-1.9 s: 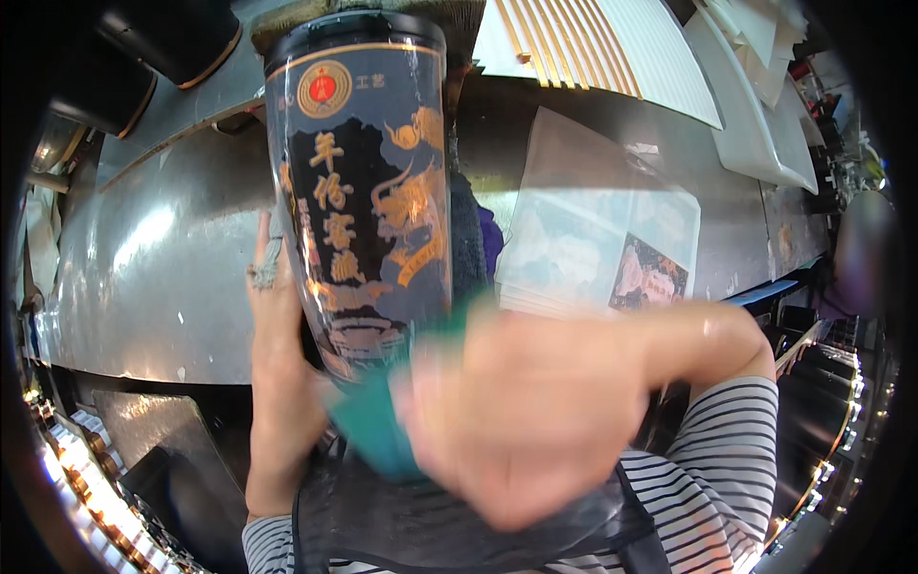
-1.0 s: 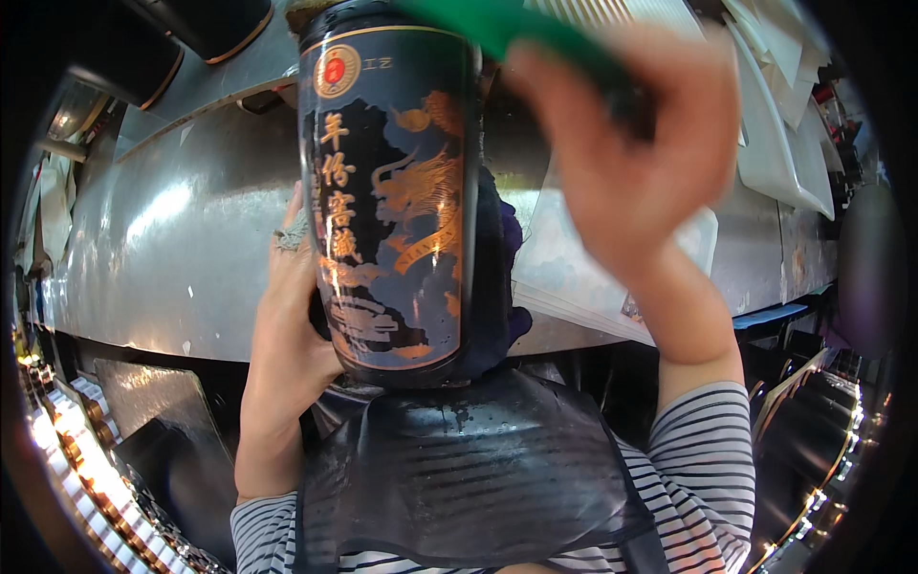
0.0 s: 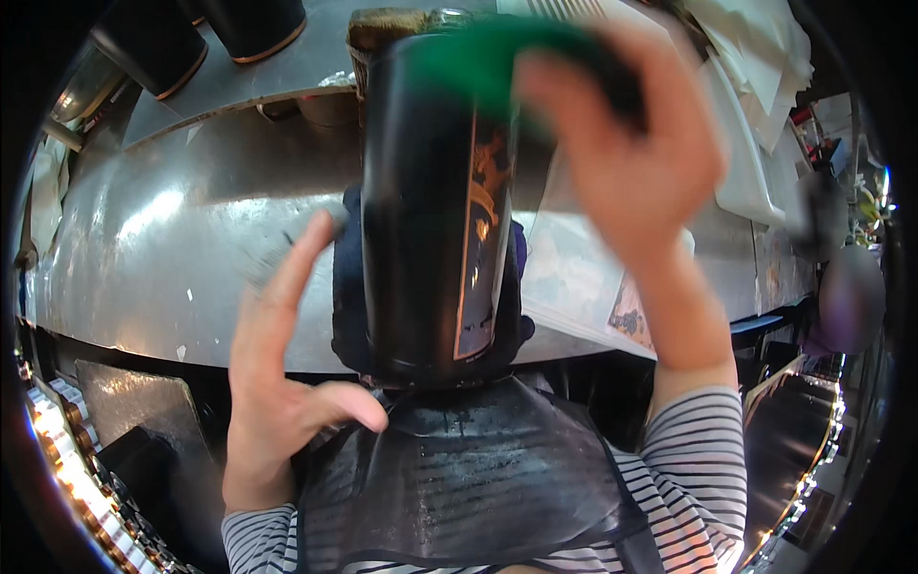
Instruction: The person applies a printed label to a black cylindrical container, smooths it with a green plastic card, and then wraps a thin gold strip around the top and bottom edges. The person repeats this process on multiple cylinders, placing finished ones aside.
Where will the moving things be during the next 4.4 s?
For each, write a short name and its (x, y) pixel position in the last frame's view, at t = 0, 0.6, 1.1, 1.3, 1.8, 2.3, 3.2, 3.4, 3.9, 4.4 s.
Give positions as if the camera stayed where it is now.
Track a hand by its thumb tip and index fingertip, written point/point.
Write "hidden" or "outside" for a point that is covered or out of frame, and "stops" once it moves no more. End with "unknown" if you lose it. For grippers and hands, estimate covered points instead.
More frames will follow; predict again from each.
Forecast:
black cylindrical bottle with dragon label: (438, 215) (438, 215) (438, 215) (438, 215) (438, 215) (438, 215) (438, 215) (438, 215) (471, 215) (449, 186)
green plastic card: (488, 60) (670, 219) (698, 269) (716, 308) (692, 291) (620, 157) (611, 156) (611, 160) (628, 158) (630, 183)
thin gold strip: (628, 63) (628, 63) (625, 165) (615, 144) (500, 225) (479, 155) (472, 154) (421, 134) (517, 143) (452, 120)
left hand: (400, 421)/(306, 230) (440, 178)/(393, 79) (664, 242)/(655, 244) (618, 273)/(609, 278) (452, 161)/(432, 189) (398, 66)/(364, 89) (390, 46)/(396, 32) (446, 134)/(425, 45) (436, 170)/(432, 80) (500, 178)/(363, 58)
right hand: (502, 155)/(500, 119) (666, 165)/(670, 164) (674, 286)/(702, 253) (657, 259)/(648, 188) (605, 209)/(598, 181) (522, 92)/(544, 97) (518, 99)/(556, 95) (517, 94)/(552, 94) (552, 45)/(557, 101) (536, 83)/(543, 99)

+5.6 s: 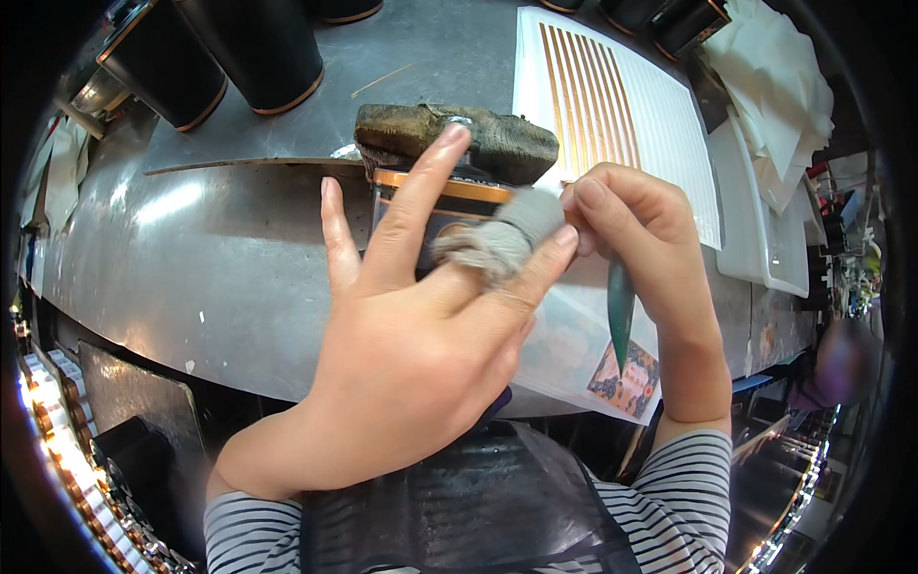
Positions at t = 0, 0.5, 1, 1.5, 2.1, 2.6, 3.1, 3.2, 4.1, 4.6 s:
black cylindrical bottle with dragon label: (442, 251) (448, 310) (441, 301) (440, 303) (446, 300) (431, 231) (474, 319) (458, 330) (433, 301) (435, 308)
green plastic card: (620, 309) (618, 316) (615, 316) (602, 318) (603, 312) (593, 313) (582, 318) (587, 321) hidden hidden
thin gold strip: (470, 191) (523, 205) (474, 193) (461, 187) (467, 189) (455, 188) (408, 183) (425, 186) (439, 202) (460, 209)
left hand: (480, 328)/(531, 225) (453, 326)/(492, 214) (453, 325)/(391, 177) (496, 348)/(384, 171) (485, 327)/(402, 162) (457, 304)/(495, 202) (433, 302)/(470, 204) (450, 302)/(463, 196) (438, 174)/(426, 180) (444, 178)/(439, 178)
right hand: (572, 196)/(563, 220) (562, 204)/(562, 220) (560, 205)/(568, 213) (546, 204)/(555, 213) (552, 193)/(551, 211) (534, 198)/(531, 208) (523, 202)/(533, 206) (547, 208)/(551, 212) (550, 264)/(497, 206) (554, 269)/(497, 210)

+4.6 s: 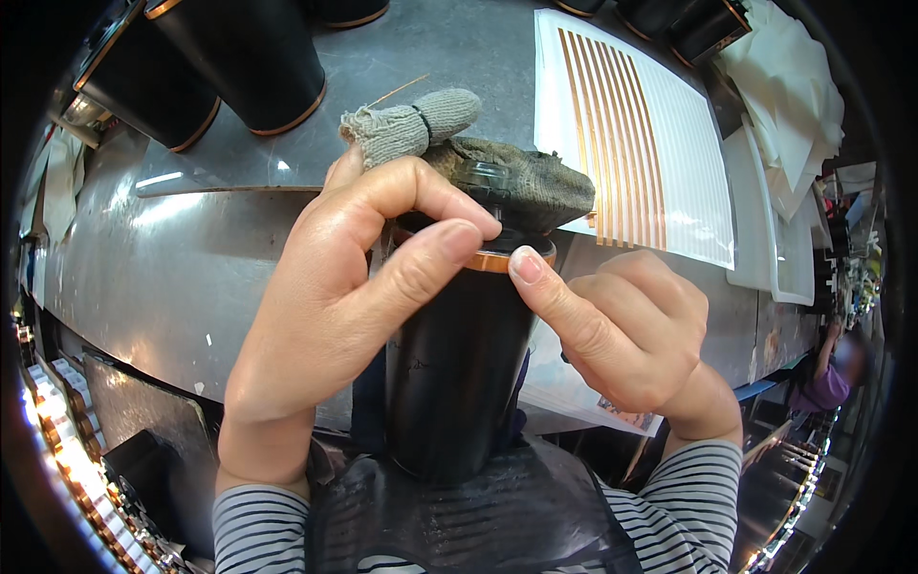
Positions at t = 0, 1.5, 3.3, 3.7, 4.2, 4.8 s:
black cylindrical bottle with dragon label: (459, 352) (492, 315) (449, 350) stops
green plastic card: hidden (664, 240) hidden (578, 543) (520, 509) (514, 502)
thin gold strip: (491, 261) (555, 215) (546, 266) (546, 266) hidden hidden
thin gold strip: (654, 146) (654, 146) (595, 310) (485, 466) (461, 417) (456, 408)
left hand: (478, 235)/(468, 227) (471, 259)/(523, 203) (607, 459)/(618, 434) (466, 508)/(464, 502) (405, 457)/(382, 457) (390, 449)/(365, 379)
right hand: (580, 312)/(530, 262) (687, 238)/(685, 212) (622, 476)/(646, 465) (525, 509)/(525, 489) (486, 462)/(498, 455) (480, 452)/(507, 450)

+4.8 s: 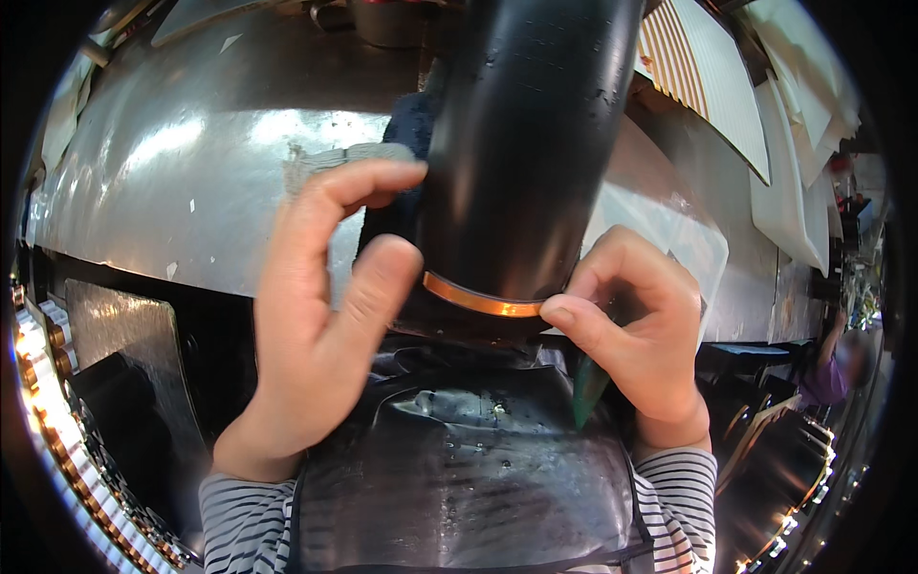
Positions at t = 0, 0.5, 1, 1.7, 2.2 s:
green plastic card: (588, 387) (589, 389) (598, 386) (607, 371) (607, 382)
thin gold strip: (480, 301) (473, 297) (531, 311) (517, 297) (457, 307)
left hand: (422, 252)/(391, 167) (458, 367)/(507, 350) (421, 345)/(476, 304) (497, 305)/(530, 214) (463, 351)/(509, 340)
right hand: (541, 305)/(578, 304) (545, 316)/(583, 306) (547, 307)/(587, 300) (562, 275)/(564, 284) (552, 293)/(562, 291)

